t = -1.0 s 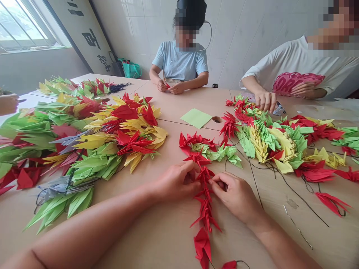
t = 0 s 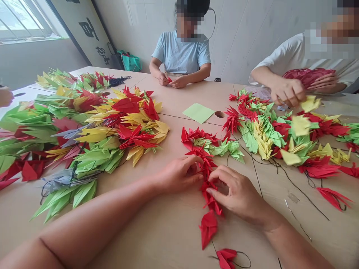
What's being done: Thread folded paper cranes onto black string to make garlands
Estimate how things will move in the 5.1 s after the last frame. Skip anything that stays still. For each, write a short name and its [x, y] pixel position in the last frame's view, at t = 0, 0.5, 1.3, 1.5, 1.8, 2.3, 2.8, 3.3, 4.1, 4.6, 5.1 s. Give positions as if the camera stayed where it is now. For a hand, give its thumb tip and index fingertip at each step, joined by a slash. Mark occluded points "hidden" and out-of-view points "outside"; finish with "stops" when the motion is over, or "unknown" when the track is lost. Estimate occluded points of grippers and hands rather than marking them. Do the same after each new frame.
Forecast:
red paper crane garland: [210, 196] [209, 196] [209, 194] [210, 196] [195, 211] [186, 210] [186, 209] [196, 204] [204, 178] [200, 174] [199, 174]
left hand: [202, 177]/[204, 168] [202, 177]/[204, 167] [201, 175]/[204, 167] [194, 177]/[204, 176] [196, 176]/[195, 183] [204, 189]/[212, 180] [196, 180]/[208, 178] [212, 199]/[214, 166] [194, 197]/[199, 167] [167, 178]/[185, 158] [173, 173]/[178, 153]
right hand: [212, 188]/[211, 185] [214, 194]/[212, 187] [227, 248]/[217, 240] [219, 214]/[214, 207] [214, 215]/[199, 197] [217, 179]/[209, 164] [213, 184]/[204, 170] [233, 186]/[231, 182] [236, 192]/[241, 179] [235, 181]/[230, 174] [237, 184]/[233, 180]

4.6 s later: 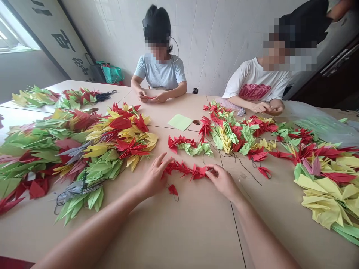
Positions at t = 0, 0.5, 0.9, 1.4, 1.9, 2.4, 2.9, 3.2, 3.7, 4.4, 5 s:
left hand: [161, 177]/[173, 160] [165, 172]/[167, 157] [160, 173]/[165, 157] [162, 168]/[165, 159] [163, 171]/[167, 162] stops
right hand: [207, 171]/[204, 167] [208, 173]/[207, 171] [209, 174]/[207, 172] [215, 173]/[212, 174] [213, 175]/[212, 167] outside outside outside [187, 210]/[184, 211] [216, 175]/[214, 176] [203, 172]/[200, 169]

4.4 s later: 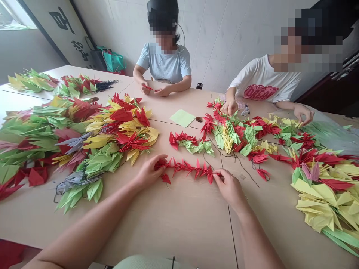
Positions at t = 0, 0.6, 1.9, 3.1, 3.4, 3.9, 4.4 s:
left hand: [165, 166]/[168, 158] [165, 168]/[168, 158] [166, 171]/[169, 158] [162, 173]/[168, 158] stops
right hand: [216, 174]/[213, 175] [202, 171]/[199, 167] [194, 171]/[184, 164] [183, 171]/[171, 165] [179, 172]/[168, 166] [182, 238]/[165, 235] [170, 253]/[168, 264]

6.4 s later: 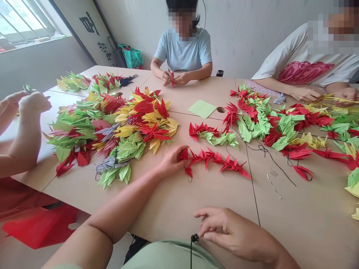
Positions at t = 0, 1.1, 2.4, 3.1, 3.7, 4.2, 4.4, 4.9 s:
left hand: [185, 161]/[189, 148] [191, 263]/outside [184, 161]/[185, 146] [183, 153]/[184, 143] stops
right hand: [205, 236]/[200, 242] [239, 164]/[238, 159] [241, 166]/[238, 164] [240, 164]/[239, 157] [234, 164]/[234, 158] [219, 168]/[221, 158] [212, 170]/[215, 159] [199, 168]/[202, 156]

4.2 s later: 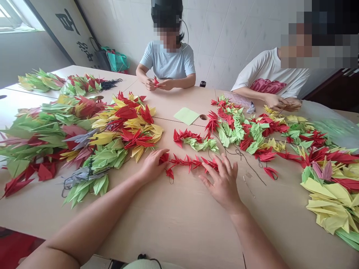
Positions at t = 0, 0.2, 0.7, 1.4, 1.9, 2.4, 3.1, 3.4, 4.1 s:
red paper crane garland: [192, 164] [191, 164] [190, 163] [199, 166] [197, 165] [192, 165] [198, 164] stops
left hand: [167, 161]/[168, 151] [166, 161]/[169, 151] [167, 162]/[169, 152] [166, 164]/[169, 151] [164, 167]/[171, 150] [162, 159]/[167, 149] [161, 164]/[172, 152] [159, 160]/[169, 150] [159, 163]/[164, 155]
right hand: [202, 174]/[203, 164] [196, 177]/[198, 165] [182, 175]/[186, 163] [169, 173]/[171, 157] [167, 184]/[169, 169] [202, 175]/[204, 162] [233, 170]/[231, 168] [238, 170]/[236, 167] [237, 169]/[236, 167]

